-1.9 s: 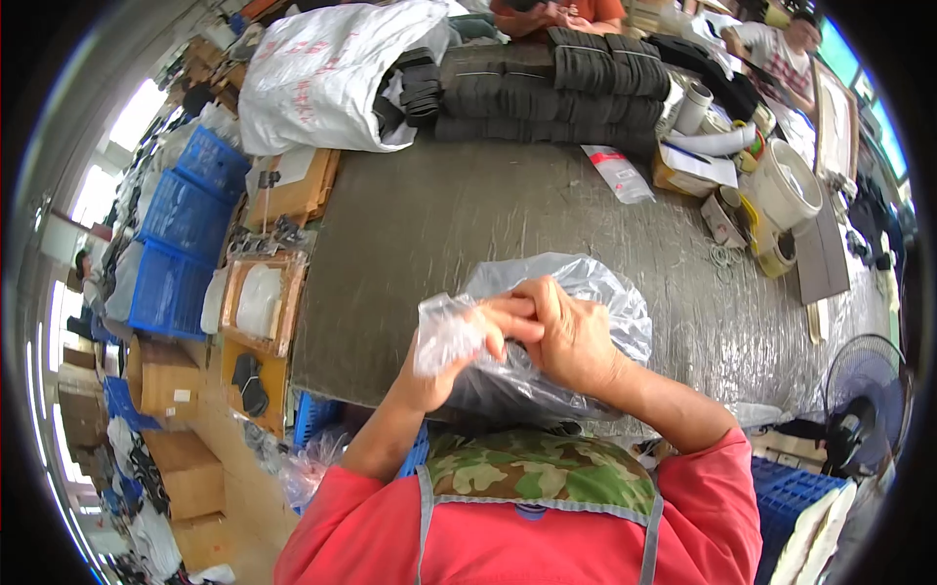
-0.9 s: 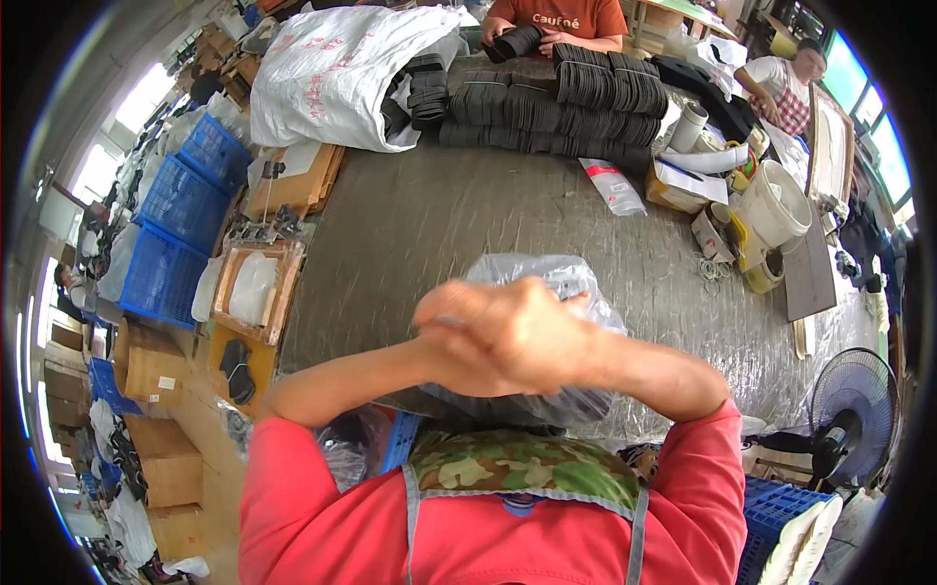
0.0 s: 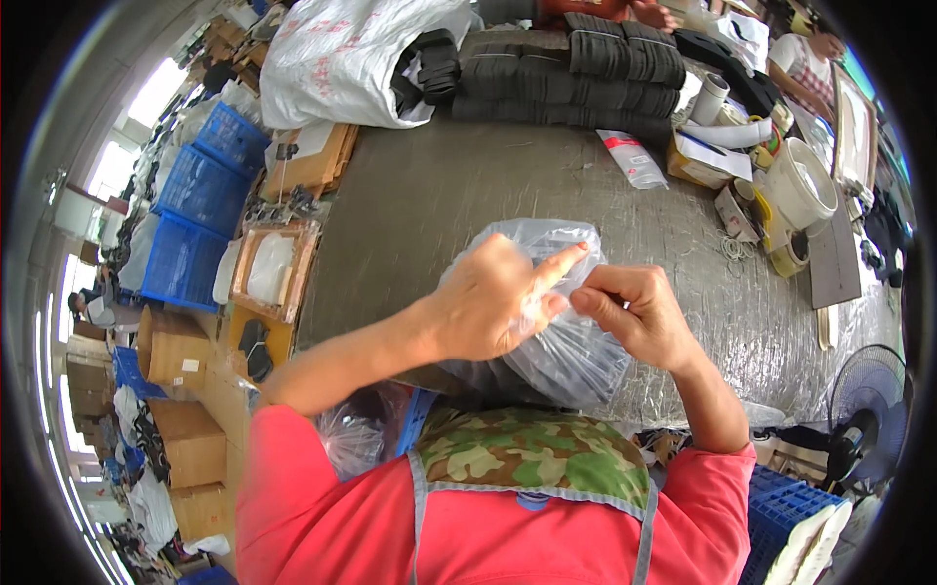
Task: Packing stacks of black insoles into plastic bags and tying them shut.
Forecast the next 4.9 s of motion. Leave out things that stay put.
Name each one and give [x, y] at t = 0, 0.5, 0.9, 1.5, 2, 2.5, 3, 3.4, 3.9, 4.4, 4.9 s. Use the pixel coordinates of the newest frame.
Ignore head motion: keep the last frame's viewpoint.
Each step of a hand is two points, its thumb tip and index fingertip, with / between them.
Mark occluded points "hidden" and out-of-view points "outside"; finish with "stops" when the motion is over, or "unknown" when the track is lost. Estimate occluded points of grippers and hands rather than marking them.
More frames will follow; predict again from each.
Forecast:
clear plastic bag of black insoles: [539, 314] [504, 318] [511, 312] [514, 314] [527, 312] [542, 311] [536, 312] [532, 311] [531, 312] [525, 296] [533, 291]
left hand: [549, 297]/[572, 241] [564, 263]/[551, 300] [573, 271]/[593, 262] [574, 270]/[582, 275] [557, 299]/[547, 299] [540, 284]/[554, 267] [528, 288]/[544, 279] [513, 312]/[505, 313] [533, 321]/[516, 330] [515, 307]/[504, 341] [521, 296]/[527, 326]
right hand: [577, 301]/[590, 310] [563, 270]/[559, 301] [535, 306]/[532, 308] [536, 335]/[549, 319] [560, 307]/[572, 281] [581, 272]/[563, 272] [572, 276]/[569, 299] [573, 273]/[583, 269] [574, 286]/[585, 283] [571, 263]/[572, 293] [574, 281]/[573, 296]

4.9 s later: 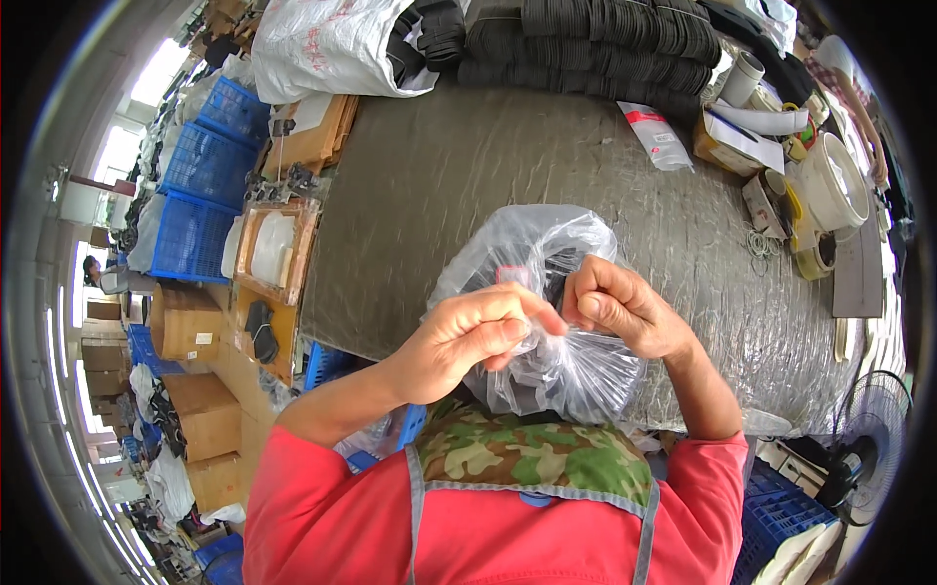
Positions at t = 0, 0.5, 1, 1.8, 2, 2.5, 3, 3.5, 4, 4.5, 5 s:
clear plastic bag of black insoles: [537, 313] [547, 318] [588, 340] [586, 343] [585, 340] [597, 341] [594, 337] [587, 343] stops
left hand: [521, 326]/[527, 354] [553, 300]/[556, 294] [512, 308]/[523, 302] [527, 307]/[511, 299] [530, 307]/[513, 299] [520, 303]/[500, 286] [526, 307]/[512, 285] [523, 320]/[524, 296] [527, 300]/[545, 290] [534, 298]/[544, 288] [526, 296]/[546, 289]
right hand: [586, 302]/[584, 314] [573, 336]/[586, 328] [530, 309]/[549, 297] [547, 308]/[550, 283] [557, 295]/[562, 286] [534, 358]/[534, 348] [526, 361]/[534, 350] [543, 331]/[568, 306] [550, 328]/[564, 316] [548, 317]/[561, 305] [561, 315]/[563, 307]

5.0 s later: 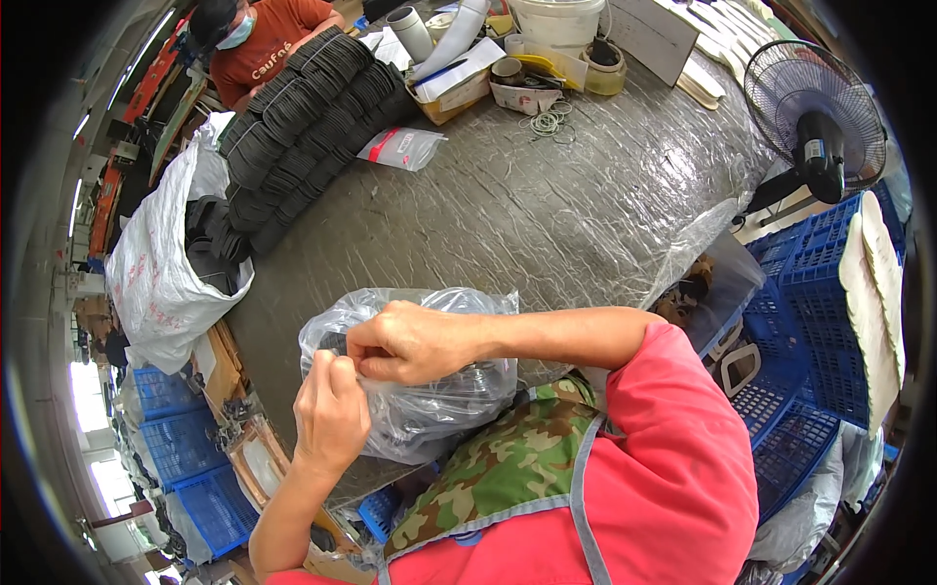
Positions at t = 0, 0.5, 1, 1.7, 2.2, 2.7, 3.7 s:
clear plastic bag of black insoles: [414, 374] [404, 373] [404, 372] [385, 385] [399, 368] [455, 399] outside
left hand: [349, 381]/[347, 368] [346, 385]/[335, 375] [363, 396]/[352, 410] [386, 411]/[379, 421] [283, 419]/[277, 394] [441, 334]/[455, 322] [626, 482]/[623, 486]
right hand: [368, 375]/[370, 367] [361, 374]/[363, 361] [378, 366]/[377, 355] [387, 373]/[384, 361] [389, 425]/[374, 363] [363, 423]/[387, 401] outside

